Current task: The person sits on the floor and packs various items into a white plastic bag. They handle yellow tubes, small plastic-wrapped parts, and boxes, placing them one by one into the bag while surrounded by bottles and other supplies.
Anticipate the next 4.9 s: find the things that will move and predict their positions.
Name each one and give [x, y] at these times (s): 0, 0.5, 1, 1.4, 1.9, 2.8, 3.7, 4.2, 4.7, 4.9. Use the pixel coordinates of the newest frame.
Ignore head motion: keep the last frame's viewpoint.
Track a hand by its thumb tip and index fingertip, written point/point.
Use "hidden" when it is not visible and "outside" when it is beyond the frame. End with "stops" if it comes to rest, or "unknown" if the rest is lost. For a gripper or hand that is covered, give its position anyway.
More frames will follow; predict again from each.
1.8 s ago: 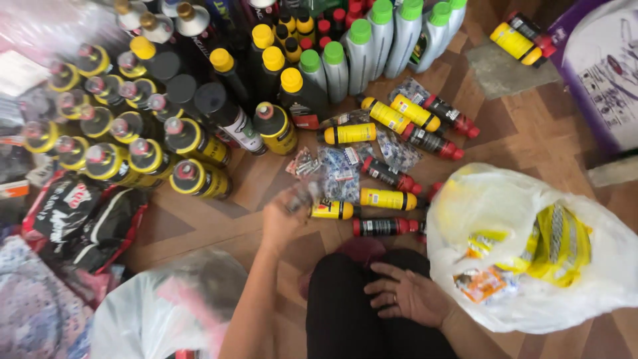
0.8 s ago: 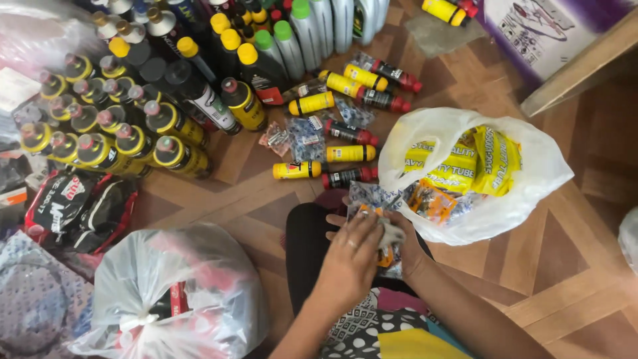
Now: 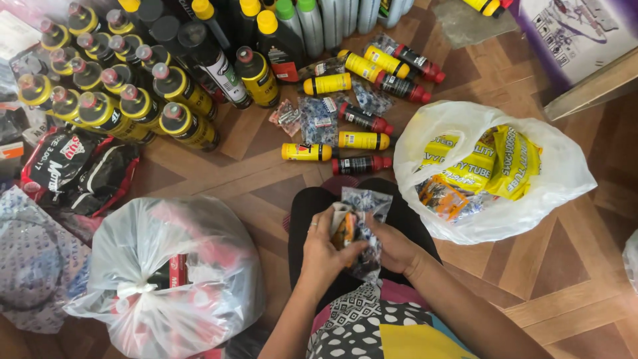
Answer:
small grey wiping cloth: [339, 212] [316, 215] [316, 211] [349, 222] [328, 217] [344, 219] [317, 178] hidden hidden hidden
clear printed packet with orange parts: [362, 231] [354, 223] [354, 225] [340, 229] [498, 198] [446, 202] hidden hidden hidden hidden
large blue-patterned parts packet: [319, 122] [319, 122] [319, 122] [319, 122] [319, 122] [319, 122] [319, 122] [319, 122] [314, 125] [324, 141]
left hand: [368, 247]/[337, 206] [323, 223]/[321, 225] [323, 215]/[326, 217] [338, 226]/[350, 214] [326, 224]/[332, 216] [339, 226]/[344, 218] [311, 183]/[313, 181] [314, 145]/[292, 144] [307, 148]/[304, 140] [319, 171]/[313, 159]
right hand: [368, 213]/[346, 222] [358, 228]/[355, 214] [353, 238]/[351, 219] [348, 236]/[345, 233] [506, 204]/[510, 201] [465, 195]/[465, 195] [371, 186]/[340, 187] [367, 184]/[339, 187] [364, 187]/[338, 187] [370, 179]/[344, 182]

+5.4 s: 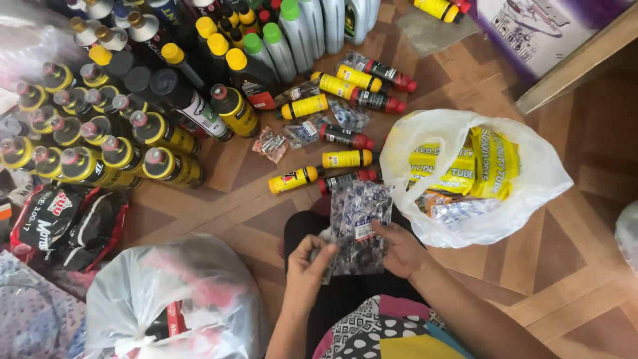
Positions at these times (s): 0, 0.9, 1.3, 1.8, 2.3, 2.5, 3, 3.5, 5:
small grey wiping cloth: [327, 244] [393, 248] [318, 242] [337, 249] [353, 256] [359, 258] [339, 260] [339, 258] [279, 183]
large blue-patterned parts packet: [359, 227] [363, 218] [368, 227] [364, 233] [370, 236] [421, 234] [443, 202] hidden hidden
left hand: [332, 248]/[329, 256] [386, 270]/[398, 248] [317, 259]/[321, 245] [364, 263]/[358, 242] [355, 259]/[355, 250] [365, 262]/[366, 255] [332, 250]/[339, 244] [333, 248]/[340, 242] [273, 169]/[270, 176]
right hand: [375, 225]/[361, 224] [394, 211]/[379, 228] [395, 209]/[372, 207] [387, 214]/[365, 210] [370, 248]/[365, 235] [426, 243]/[422, 226] [467, 203]/[462, 197] [429, 200]/[432, 192] [365, 204]/[335, 212]

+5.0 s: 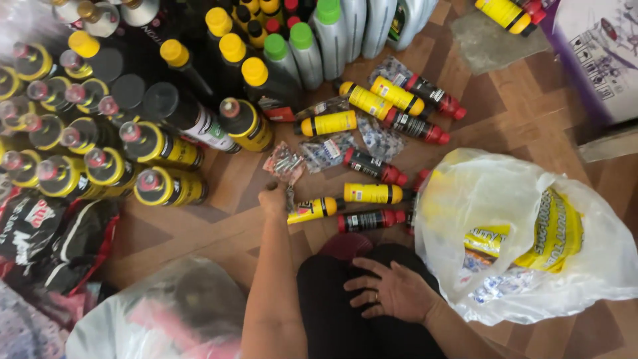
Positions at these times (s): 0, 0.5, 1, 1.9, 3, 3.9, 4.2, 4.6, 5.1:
small grey wiping cloth: [289, 196] [299, 227] [325, 314] hidden hidden hidden hidden hidden hidden
small orange packet of bolts: [284, 164] [309, 204] [362, 293] [366, 295] [363, 300] [372, 311] stops
left hand: [283, 181]/[278, 187] [301, 205]/[303, 202] [344, 309]/[341, 302] [385, 321]/[398, 304] [382, 323]/[394, 308] [360, 313]/[362, 294] [372, 322]/[345, 284] [379, 321]/[359, 286] [372, 310]/[359, 289]
right hand: [393, 263]/[355, 262] [385, 257]/[350, 260] [375, 275]/[367, 262] [381, 269]/[365, 263] [379, 267]/[364, 274] [372, 274]/[365, 278] [376, 269]/[366, 275] [381, 267]/[363, 264] [371, 286]/[361, 269]

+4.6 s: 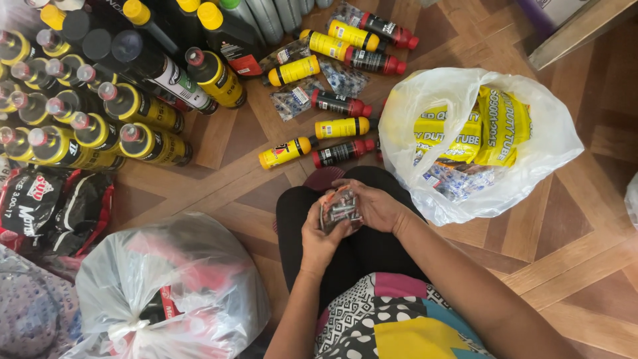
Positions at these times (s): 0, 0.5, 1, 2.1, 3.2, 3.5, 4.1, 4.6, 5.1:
small grey wiping cloth: hidden hidden hidden [319, 217] [313, 217] [329, 222] [326, 217] [328, 221] [314, 188]
small orange packet of bolts: [340, 210] [340, 212] [337, 209] [345, 203] [346, 205] [371, 226] [452, 174] [441, 181] hidden
left hand: [355, 225]/[334, 198] [348, 217]/[334, 200] [347, 216]/[325, 197] [341, 216]/[334, 208] [338, 212]/[332, 209] [352, 224]/[346, 221] [338, 214]/[339, 208] [345, 218]/[343, 212] [326, 184]/[317, 178]
right hand: [352, 180]/[337, 183] [342, 193]/[334, 186] [344, 196]/[339, 188] [357, 192]/[350, 182] [350, 206]/[346, 189] [379, 228]/[377, 219] [444, 177]/[446, 163] [448, 168]/[461, 153] [347, 147]/[344, 139]

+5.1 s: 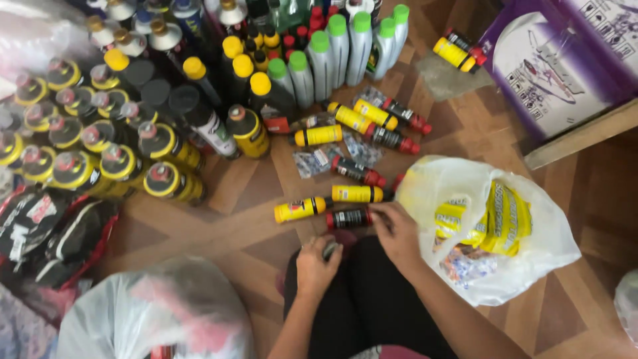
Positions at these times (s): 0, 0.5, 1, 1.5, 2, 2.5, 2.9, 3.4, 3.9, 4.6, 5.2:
small grey wiping cloth: [330, 249] [331, 247] [331, 243] [318, 245] [375, 295] [368, 297] [362, 299] stops
clear printed parts packet: [363, 150] [357, 150] [354, 152] [372, 227] [378, 271] [383, 286] [383, 269] [563, 250] [444, 245] hidden hidden
left hand: [342, 247]/[334, 240] [344, 244]/[336, 241] [344, 241]/[335, 238] [331, 240]/[324, 242] [378, 308]/[381, 282] [363, 255]/[374, 238] [382, 299]/[376, 281] [358, 287]/[360, 282] [356, 278]/[358, 279] [359, 281]/[363, 279] [358, 281]/[363, 279]
right hand: [371, 216]/[369, 209] [355, 159]/[361, 144] [361, 161]/[368, 165] [391, 227]/[386, 220] [387, 260]/[382, 257] [390, 258]/[376, 262] [378, 268]/[382, 257] [551, 249]/[564, 248] [446, 238]/[439, 234] [449, 248]/[456, 225] [407, 252]/[404, 238]

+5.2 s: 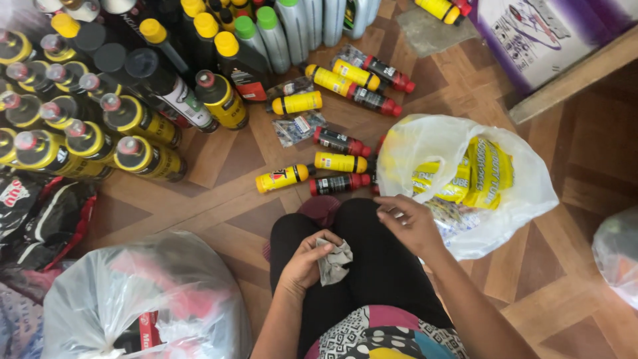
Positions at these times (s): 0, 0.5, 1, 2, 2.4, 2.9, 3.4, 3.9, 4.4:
small grey wiping cloth: [334, 261] [329, 251] [272, 138] [265, 150] [280, 171] [308, 209] [315, 265] hidden hidden
clear printed packet with barcode label: [297, 128] [297, 128] [300, 134] [308, 134] [302, 113] [346, 164] [357, 242] [356, 242] [351, 226]
small yellow bottle with black cap: [296, 103] [296, 103] [296, 103] [296, 103] [304, 107] [311, 132] stops
left hand: [332, 245]/[339, 243] [321, 237]/[334, 235] [282, 143]/[271, 138] [287, 148]/[285, 152] [277, 118]/[274, 121] [315, 179]/[316, 182] [333, 251]/[327, 236] [375, 276]/[382, 252] [370, 266]/[383, 247]
right hand: [380, 214]/[377, 200] [337, 203]/[336, 186] [340, 206]/[334, 192] [341, 205]/[335, 192] [343, 205]/[335, 192] [336, 208]/[333, 190] [363, 244]/[362, 229] [369, 217]/[373, 219] [372, 218]/[360, 229]

